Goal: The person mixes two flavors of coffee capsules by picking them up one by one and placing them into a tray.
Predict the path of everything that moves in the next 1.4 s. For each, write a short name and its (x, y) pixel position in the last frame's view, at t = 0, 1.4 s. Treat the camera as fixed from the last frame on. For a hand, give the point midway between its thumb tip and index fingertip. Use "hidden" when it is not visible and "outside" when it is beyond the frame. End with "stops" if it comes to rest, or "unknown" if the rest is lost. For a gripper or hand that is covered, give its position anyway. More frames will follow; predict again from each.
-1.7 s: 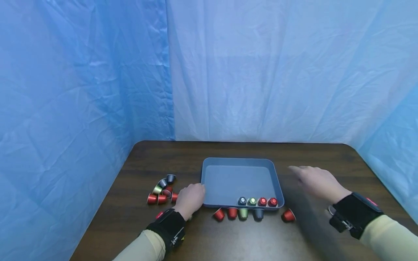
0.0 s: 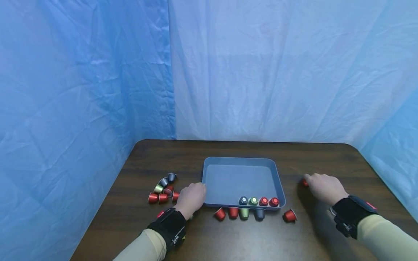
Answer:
red coffee capsule: (306, 183) (299, 175)
right hand: (306, 186) (296, 182)

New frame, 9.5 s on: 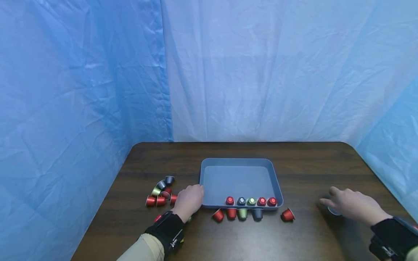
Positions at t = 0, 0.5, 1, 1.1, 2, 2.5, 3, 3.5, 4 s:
green coffee capsule: (334, 210) (333, 210) (331, 205) (330, 204) (326, 195) (321, 189) (310, 185) (298, 183) (291, 185)

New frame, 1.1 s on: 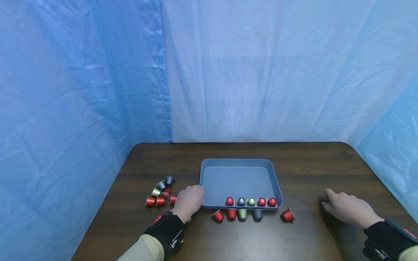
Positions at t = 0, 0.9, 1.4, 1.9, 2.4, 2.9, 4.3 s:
green coffee capsule: (330, 204) (326, 195) (321, 189) (310, 186) (298, 183) (291, 185) (270, 193)
right hand: (324, 204) (321, 196) (313, 192) (302, 189) (291, 187) (283, 190) (265, 196)

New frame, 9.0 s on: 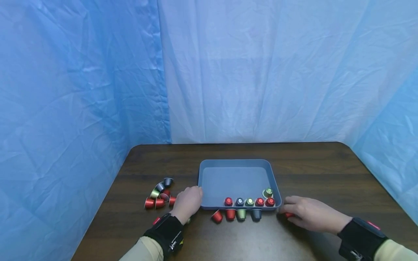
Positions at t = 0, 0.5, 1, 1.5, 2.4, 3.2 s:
red coffee capsule: (289, 215) (291, 207) (292, 202) (292, 200) (281, 197) hidden
right hand: (279, 217) (283, 213) (283, 206) (285, 205) (273, 203) (257, 198)

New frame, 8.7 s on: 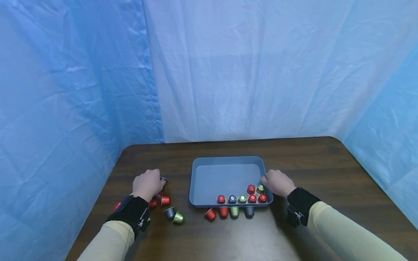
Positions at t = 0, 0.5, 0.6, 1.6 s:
left hand: (161, 183) (164, 178) (165, 179) (170, 178)

